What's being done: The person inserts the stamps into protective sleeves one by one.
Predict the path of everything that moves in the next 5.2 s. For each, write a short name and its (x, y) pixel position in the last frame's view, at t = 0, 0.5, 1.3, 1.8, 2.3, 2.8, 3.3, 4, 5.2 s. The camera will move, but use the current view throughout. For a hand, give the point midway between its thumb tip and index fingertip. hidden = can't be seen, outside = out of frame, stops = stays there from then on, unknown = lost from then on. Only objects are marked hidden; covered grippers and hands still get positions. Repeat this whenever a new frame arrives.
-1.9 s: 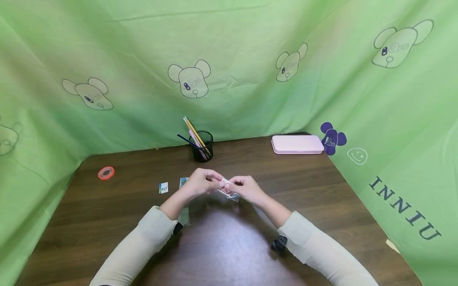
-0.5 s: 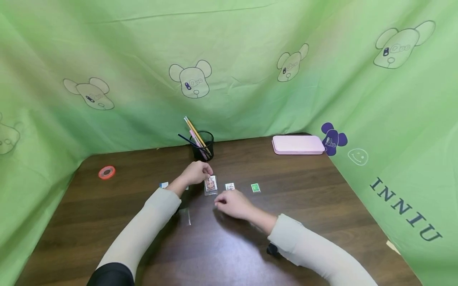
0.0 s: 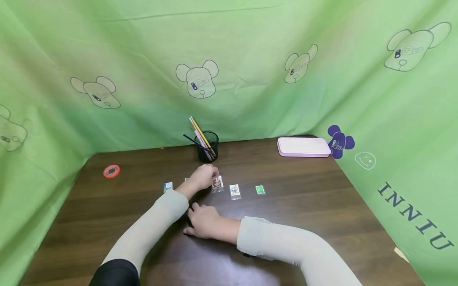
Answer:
blue stamp: hidden hidden (189, 182) (195, 165) (196, 168) (201, 172) (204, 175) (202, 180) (201, 192)
clear plastic sleeve: hidden hidden (196, 209) (203, 182) (209, 183) (209, 186) (212, 186) (212, 189) (215, 199)
left hand: (218, 178) (213, 176) (192, 183) (201, 167) (203, 169) (206, 174) (210, 176) (209, 183) (208, 191)
right hand: (190, 224) (189, 218) (193, 212) (204, 187) (210, 184) (212, 187) (214, 191) (213, 192) (214, 198)

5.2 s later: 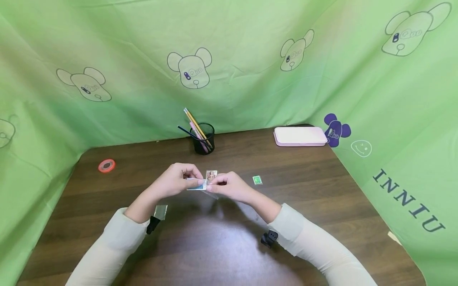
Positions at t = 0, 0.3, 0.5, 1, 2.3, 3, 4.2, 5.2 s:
blue stamp: (197, 184) (196, 186) (196, 186) (197, 187) (206, 182) (206, 184) (201, 181) (186, 180)
clear plastic sleeve: (211, 191) (211, 193) (211, 193) (210, 192) (210, 186) (207, 186) (202, 182) (186, 181)
left hand: (204, 183) (203, 185) (203, 186) (206, 187) (203, 178) (205, 182) (197, 177) (188, 175)
right hand: (211, 191) (210, 192) (210, 192) (208, 192) (212, 189) (211, 189) (213, 179) (176, 208)

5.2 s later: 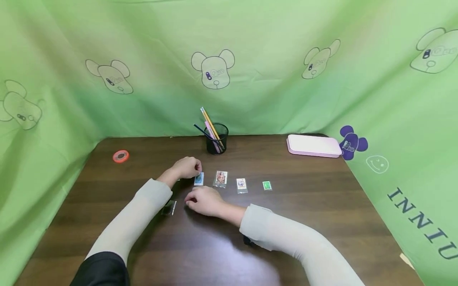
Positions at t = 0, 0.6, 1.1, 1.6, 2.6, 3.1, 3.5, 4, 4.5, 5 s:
white and teal stamp: hidden (175, 176) (175, 175) (179, 166) (188, 161) (195, 161) (196, 169) (195, 175) (194, 177) (196, 180)
clear plastic sleeve: (170, 208) (170, 208) (165, 213) (168, 209) (199, 178) (205, 178) (209, 181) (206, 186) stops
left hand: (200, 174) (179, 175) (180, 174) (184, 167) (194, 163) (200, 163) (202, 173) (198, 180) (198, 182) (199, 185)
right hand: (187, 206) (171, 212) (169, 214) (167, 210) (201, 178) (205, 176) (208, 178) (208, 184) stops

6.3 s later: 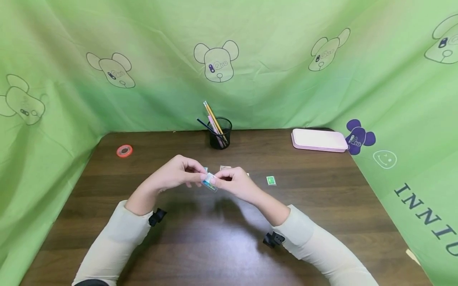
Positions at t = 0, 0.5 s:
white and teal stamp: (210, 180) (194, 167)
clear plastic sleeve: (210, 182) (194, 168)
left hand: (208, 179) (193, 164)
right hand: (213, 184) (222, 179)

